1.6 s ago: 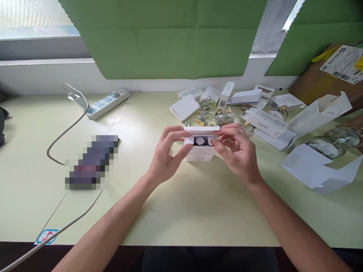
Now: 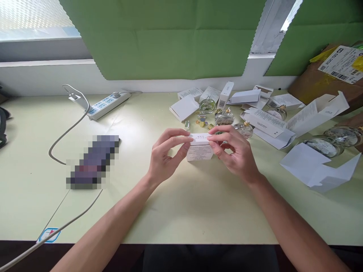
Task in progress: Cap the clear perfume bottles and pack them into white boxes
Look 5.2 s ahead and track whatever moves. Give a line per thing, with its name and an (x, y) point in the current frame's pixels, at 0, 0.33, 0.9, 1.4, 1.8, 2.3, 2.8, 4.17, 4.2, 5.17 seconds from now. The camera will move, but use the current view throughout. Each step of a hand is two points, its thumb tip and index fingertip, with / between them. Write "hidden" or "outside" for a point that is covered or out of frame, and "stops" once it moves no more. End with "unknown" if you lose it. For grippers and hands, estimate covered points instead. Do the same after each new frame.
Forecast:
white perfume box with printed text: (200, 147) (200, 146) (200, 146) (199, 146) (199, 147) (200, 148) (199, 149) (196, 151) (192, 151) (147, 128)
left hand: (188, 146)/(194, 142) (187, 147)/(193, 143) (190, 150)/(194, 144) (189, 150)/(196, 144) (188, 148)/(196, 142) (187, 151)/(198, 146) (189, 153)/(197, 149) (185, 149)/(191, 136) (181, 145)/(185, 132) (144, 125)/(133, 115)
right hand: (213, 145)/(208, 143) (213, 146)/(209, 145) (209, 150)/(209, 145) (210, 149)/(208, 146) (206, 150)/(203, 139) (207, 150)/(196, 145) (207, 149)/(196, 147) (210, 150)/(208, 135) (218, 146)/(216, 133) (224, 140)/(234, 118)

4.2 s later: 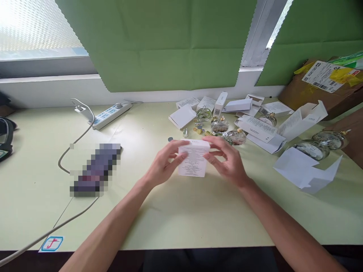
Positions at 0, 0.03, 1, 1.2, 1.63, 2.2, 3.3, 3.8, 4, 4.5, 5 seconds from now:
white perfume box with printed text: (193, 158) (190, 157) (148, 136) (149, 135) (152, 134) (158, 119) (161, 122) (161, 121) (160, 120) (161, 120) (162, 105)
left hand: (184, 156)/(189, 144) (179, 152)/(183, 140) (145, 134)/(134, 125) (150, 134)/(137, 123) (163, 134)/(144, 119) (165, 118)/(158, 105) (155, 114)/(158, 113) (169, 130)/(162, 111) (172, 127)/(161, 110) (170, 127)/(162, 112) (170, 113)/(157, 92)
right hand: (206, 156)/(204, 143) (213, 152)/(211, 140) (220, 146)/(228, 126) (222, 145)/(227, 127) (222, 143)/(225, 129) (221, 143)/(223, 130) stops

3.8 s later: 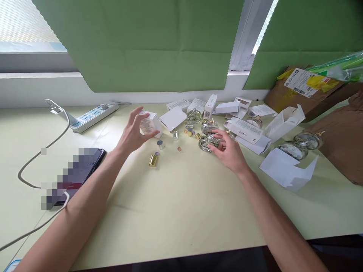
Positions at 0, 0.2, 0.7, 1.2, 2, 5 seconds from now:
white perfume box with printed text: (150, 124) (150, 123) (150, 123) (149, 108) (147, 120) (147, 120)
left hand: (159, 133)/(150, 114) (162, 130)/(150, 113) (160, 130)/(150, 115) (158, 116)/(144, 94) (145, 122)/(128, 95) unknown

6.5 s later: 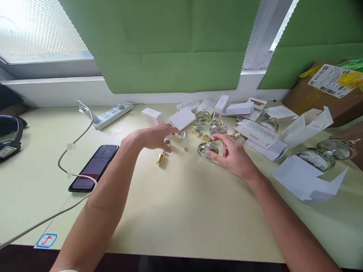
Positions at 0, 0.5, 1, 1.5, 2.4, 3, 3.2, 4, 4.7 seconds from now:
silver bottle cap: (168, 143) (174, 137) stops
small silver spray top: (165, 153) (165, 153) (165, 153) (163, 152) (160, 152) (187, 144) (205, 142) (207, 149) (207, 147)
left hand: (174, 150)/(181, 136) (176, 141)/(175, 137) (177, 143)/(179, 140) (168, 154)/(163, 147) (167, 154)/(164, 147) (186, 145)/(189, 147) (204, 141)/(209, 140) (208, 149)/(209, 149) (209, 145)/(210, 149)
right hand: (209, 152)/(212, 139) (205, 156)/(207, 144) (204, 158)/(205, 149) stops

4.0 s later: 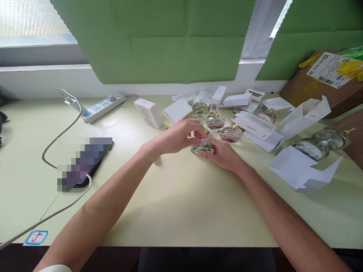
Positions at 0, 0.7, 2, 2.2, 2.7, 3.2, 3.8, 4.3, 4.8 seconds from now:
silver bottle cap: hidden hidden hidden (178, 130) (180, 129) (181, 128) (203, 134) (202, 135) (202, 137)
left hand: (204, 141)/(205, 141) (205, 137)/(206, 141) (183, 127)/(189, 127) (178, 134)/(183, 129) (179, 129)/(182, 128) (183, 130)/(184, 127) (208, 134)/(213, 132) (207, 137)/(213, 134) (205, 133)/(205, 132)

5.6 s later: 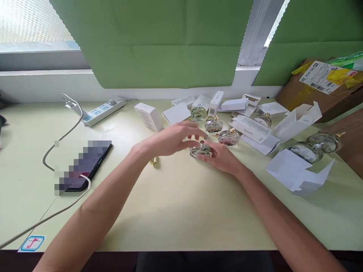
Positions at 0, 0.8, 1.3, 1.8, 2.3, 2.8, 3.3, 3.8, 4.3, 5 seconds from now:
silver bottle cap: hidden hidden hidden hidden hidden (181, 129) hidden hidden hidden (173, 134)
white box with flower picture: (252, 129) (252, 129) (252, 129) (252, 129) (252, 129) (252, 129) (252, 129) (250, 120) (262, 141) (265, 177)
left hand: (198, 140)/(204, 138) (203, 138)/(191, 149) (202, 140)/(200, 143) (198, 141)/(199, 146) (203, 142)/(193, 147) (185, 130)/(184, 130) (188, 141)/(187, 140) (187, 130)/(188, 130) (217, 148)/(220, 119) (249, 193)/(247, 170)
right hand: (198, 157)/(200, 148) (196, 155)/(198, 152) (196, 154)/(197, 148) (196, 156)/(197, 151) (195, 156)/(197, 152) (195, 157)/(197, 144) (258, 137)/(264, 122) (256, 125)/(258, 112) (281, 140)/(278, 121) (268, 182)/(269, 166)

